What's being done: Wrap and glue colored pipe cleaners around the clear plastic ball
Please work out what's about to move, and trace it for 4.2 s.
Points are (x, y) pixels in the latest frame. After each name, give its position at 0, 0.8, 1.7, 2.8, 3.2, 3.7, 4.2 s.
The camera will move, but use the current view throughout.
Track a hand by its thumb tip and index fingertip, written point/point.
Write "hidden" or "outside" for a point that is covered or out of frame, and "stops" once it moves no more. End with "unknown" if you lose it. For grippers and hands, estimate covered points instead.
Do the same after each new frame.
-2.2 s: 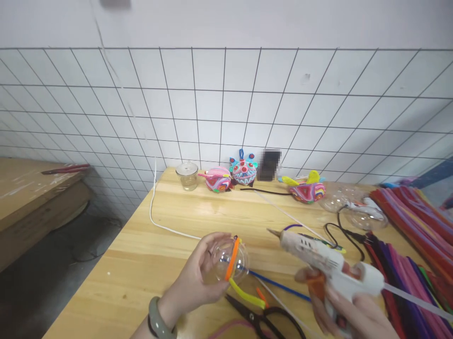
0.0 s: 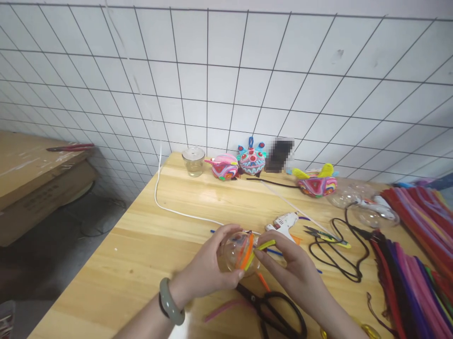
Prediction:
yellow pipe cleaner: (253, 254) (255, 252) (252, 251) (245, 252) (242, 252) stops
left hand: (244, 278)/(244, 231) (244, 277)/(245, 231) (245, 275)/(244, 230) (241, 258)/(244, 227) (241, 253)/(245, 230) (243, 257)/(245, 234) (244, 258)/(246, 236)
right hand: (256, 250)/(253, 250) (255, 249)/(251, 250) (251, 248)/(251, 250) (249, 243)/(249, 243) (243, 249)/(241, 241) (241, 251)/(236, 245) (241, 250)/(235, 249)

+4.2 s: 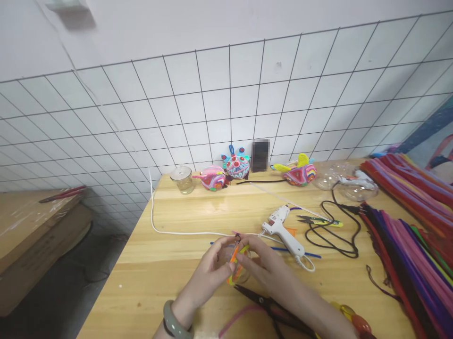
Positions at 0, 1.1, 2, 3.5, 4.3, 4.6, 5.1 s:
left hand: (238, 262)/(239, 240) (217, 241)/(227, 233) (222, 242)/(224, 234) (236, 263)/(232, 234) (238, 263)/(233, 234) (235, 261)/(229, 233) (237, 262)/(229, 232)
right hand: (238, 254)/(232, 256) (244, 244)/(244, 247) (250, 240)/(250, 245) (251, 256)/(247, 252) (251, 249)/(252, 255) (273, 240)/(270, 239) (254, 254)/(255, 257)

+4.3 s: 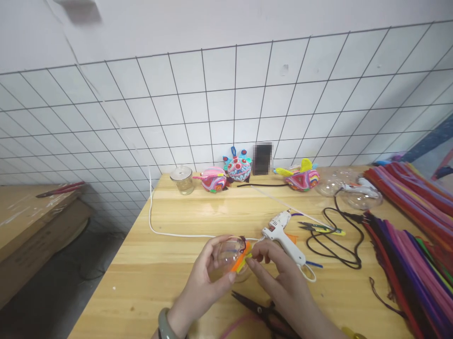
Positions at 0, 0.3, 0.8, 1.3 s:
right hand: (251, 256)/(252, 263) (274, 247)/(271, 247) (255, 262)/(256, 265) (250, 286)/(242, 290)

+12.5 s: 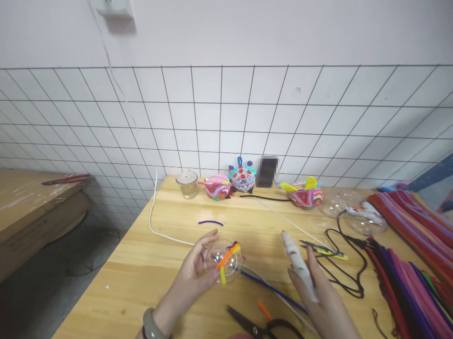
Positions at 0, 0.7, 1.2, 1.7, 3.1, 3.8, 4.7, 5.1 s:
clear plastic ball with orange band: (225, 260) (226, 261) (231, 264) (232, 267) (233, 269) (228, 270) (230, 273) (231, 273)
yellow pipe cleaner: (223, 271) (224, 272) (236, 283) (239, 276) (239, 276) (234, 276) (227, 274) (224, 273)
left hand: (222, 271)/(219, 238) (223, 272)/(220, 239) (233, 274)/(227, 244) (233, 281)/(228, 246) (235, 284)/(231, 247) (232, 281)/(229, 250) (228, 266)/(228, 251) (227, 260)/(229, 253)

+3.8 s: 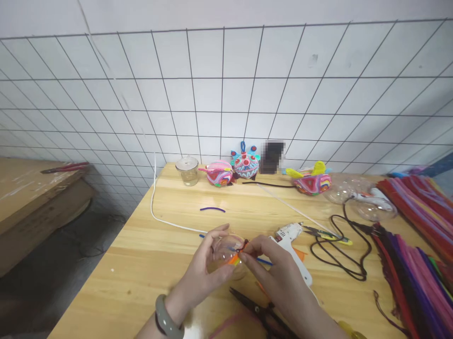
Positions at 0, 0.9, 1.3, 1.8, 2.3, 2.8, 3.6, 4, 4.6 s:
clear plastic ball with orange band: (231, 256) (232, 259) (233, 259) (233, 259) (230, 259) (227, 263) (222, 256) (220, 255) (215, 247)
yellow pipe cleaner: (237, 262) (229, 260) (227, 259) (226, 258) (221, 268) (224, 257) (221, 240) (214, 238) (206, 229)
left hand: (235, 267)/(231, 237) (230, 252)/(231, 237) (230, 247)/(231, 239) (232, 254)/(232, 239) (232, 253)/(230, 239) (232, 252)/(228, 237) (218, 243)/(222, 233) (212, 240)/(220, 233) (205, 233)/(216, 233)
right hand: (244, 252)/(245, 259) (236, 249)/(240, 254) (234, 245)/(237, 250) (234, 246)/(238, 251) (232, 250)/(231, 257) (235, 253)/(226, 258) (240, 257)/(230, 253) (240, 267)/(228, 256) (245, 269)/(234, 257)

